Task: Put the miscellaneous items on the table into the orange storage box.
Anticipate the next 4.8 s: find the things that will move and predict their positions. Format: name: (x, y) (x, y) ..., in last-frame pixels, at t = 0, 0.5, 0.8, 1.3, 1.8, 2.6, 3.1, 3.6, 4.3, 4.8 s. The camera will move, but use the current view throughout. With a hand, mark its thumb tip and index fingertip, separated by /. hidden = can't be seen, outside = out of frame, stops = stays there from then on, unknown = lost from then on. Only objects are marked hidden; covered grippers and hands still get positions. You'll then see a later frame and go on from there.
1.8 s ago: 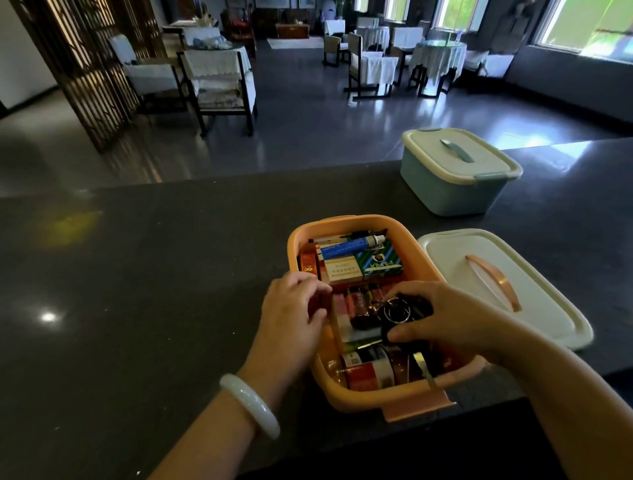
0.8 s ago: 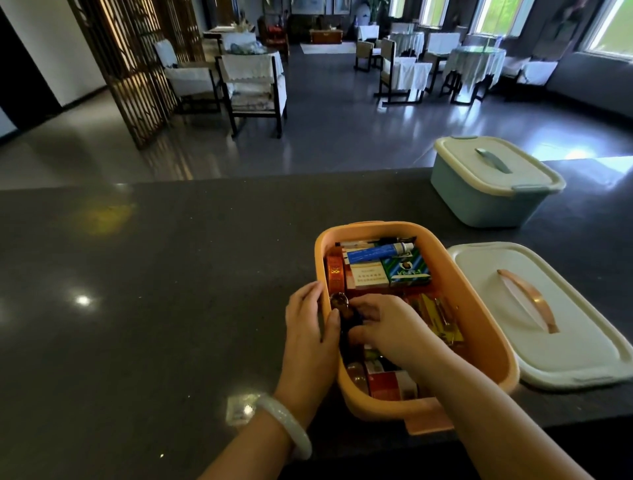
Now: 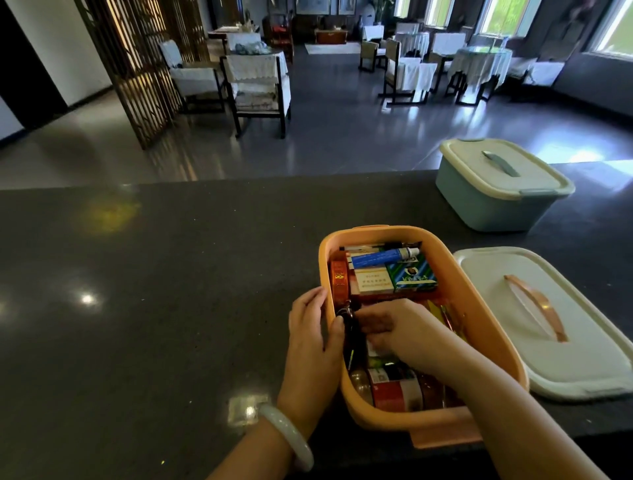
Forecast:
left hand: (341, 314)/(329, 284) (343, 313)/(327, 284) (341, 317)/(327, 283) (339, 314)/(329, 288) (172, 334)/(165, 304) outside outside outside outside outside
right hand: (369, 331)/(348, 314) (348, 320)/(338, 298) (349, 317)/(346, 311) (353, 296)/(348, 291) (226, 298)/(203, 288) outside outside outside outside outside

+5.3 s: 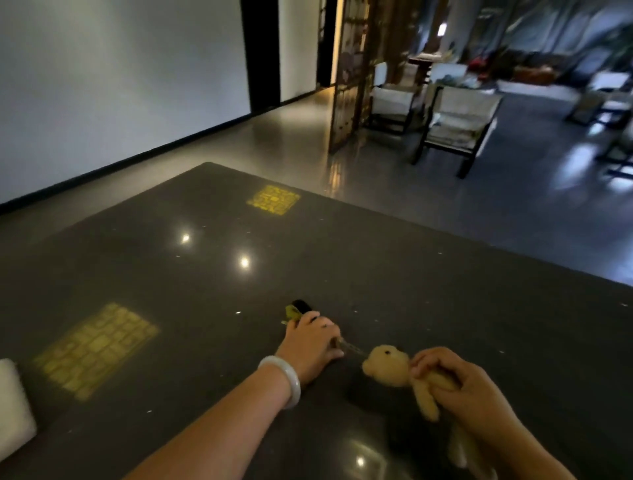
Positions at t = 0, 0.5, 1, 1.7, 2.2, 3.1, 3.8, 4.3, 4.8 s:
plush teddy bear keychain: (420, 378) outside hidden hidden hidden outside outside hidden hidden
left hand: (342, 349)/(342, 337) outside unknown
right hand: (425, 393)/(414, 380) outside unknown

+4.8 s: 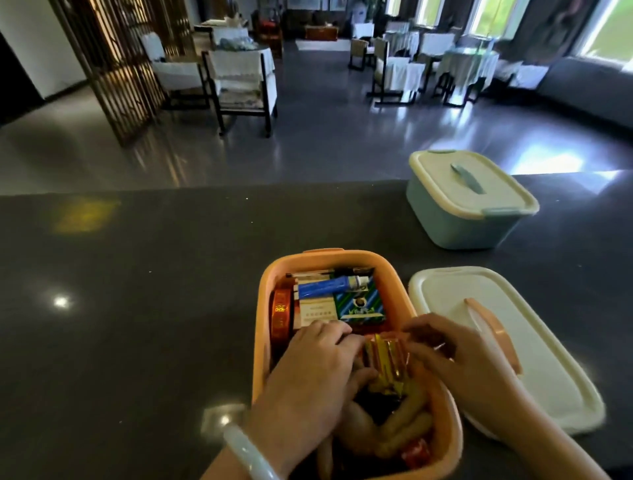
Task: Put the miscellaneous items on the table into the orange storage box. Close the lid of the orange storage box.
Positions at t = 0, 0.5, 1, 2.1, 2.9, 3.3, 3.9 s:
cream lid with orange handle: (506, 341) (506, 341) (506, 341) (523, 305) (348, 361) (351, 360) (350, 385)
left hand: (377, 358)/(378, 323) (532, 327)/(508, 297) (467, 336)/(439, 328) (459, 285)/(413, 250) (261, 355)/(243, 328) (266, 352)/(253, 330) (329, 375)/(316, 320)
right hand: (406, 349)/(399, 338) (540, 323)/(534, 305) (558, 332)/(549, 318) (557, 289)/(548, 272) (414, 340)/(415, 316) (415, 337)/(412, 326) outside/(350, 403)

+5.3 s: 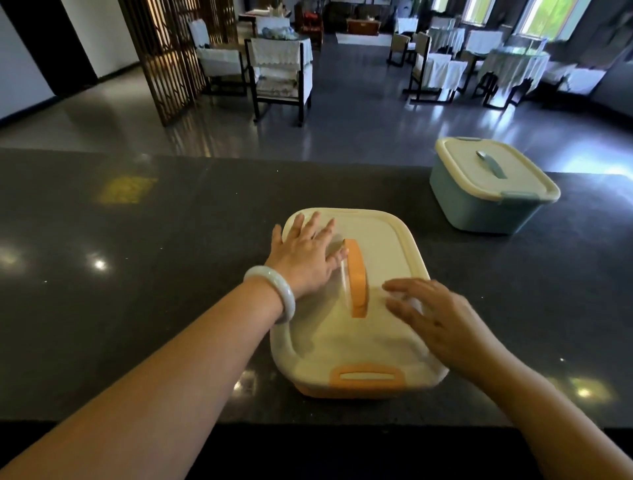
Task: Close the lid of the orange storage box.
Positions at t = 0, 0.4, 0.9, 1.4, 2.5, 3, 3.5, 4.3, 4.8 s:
orange storage box: (346, 392) hidden hidden hidden (309, 388) (336, 353) (360, 322) (364, 208) (362, 198)
cream lid with orange handle: (356, 295) (359, 300) (358, 298) (359, 299) (352, 298) (363, 323) (364, 254) (367, 165) (364, 156)
left hand: (345, 248)/(334, 217) (347, 249)/(346, 219) (349, 241)/(344, 220) (348, 240)/(338, 227) (326, 278)/(319, 243) (284, 322)/(247, 285) (292, 225)/(277, 210) (311, 158)/(304, 148) (313, 152)/(305, 141)
right hand: (388, 305)/(375, 282) (353, 213)/(357, 201) (350, 214)/(345, 210) (358, 207)/(353, 209) (419, 249)/(425, 240) (460, 280)/(467, 264) (460, 265)/(463, 246) (429, 169)/(429, 160) (419, 158)/(419, 151)

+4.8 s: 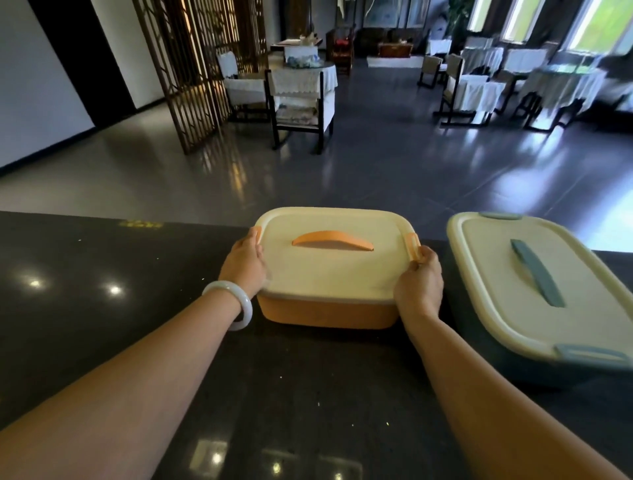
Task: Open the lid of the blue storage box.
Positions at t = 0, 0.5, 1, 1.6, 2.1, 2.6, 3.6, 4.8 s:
blue storage box: (529, 361) (529, 361) (544, 374) outside outside outside outside outside
cream lid with blue handle: (544, 282) (544, 282) (547, 286) outside outside outside outside outside
left hand: (260, 244)/(254, 224) (480, 300)/(476, 281) (504, 314)/(482, 303) (374, 471)/(375, 421) outside outside outside/(25, 398) outside/(75, 417)
right hand: (418, 260)/(420, 244) (567, 294)/(580, 274) (624, 312)/outside outside outside outside (102, 453)/outside (148, 472)/outside

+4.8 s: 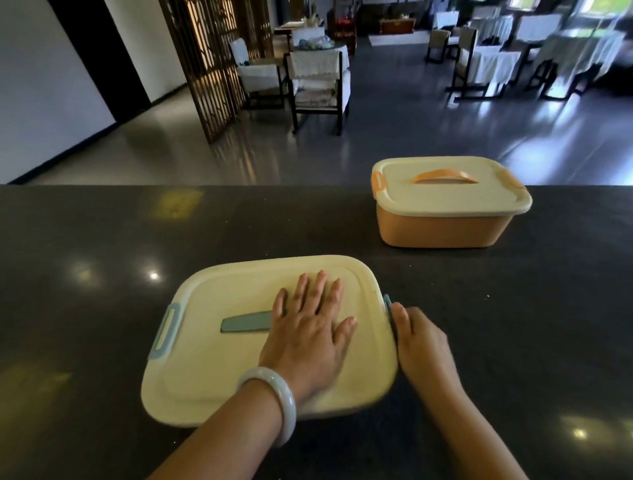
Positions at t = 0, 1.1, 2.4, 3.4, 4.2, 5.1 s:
blue storage box: (285, 413) (285, 413) (285, 413) (285, 413) (285, 413) (284, 337)
cream lid with blue handle: (272, 332) (258, 338) (261, 336) (540, 320) (519, 358) (509, 360)
left hand: (351, 317)/(340, 274) (175, 312)/(168, 338) (195, 325)/(173, 296) (454, 285)/(435, 245) (456, 362)/(423, 314) (195, 320)/(176, 297)
right hand: (392, 304)/(386, 322) (192, 329)/(200, 286) (348, 321)/(380, 284) outside (581, 360)/(611, 333) (351, 319)/(365, 275)

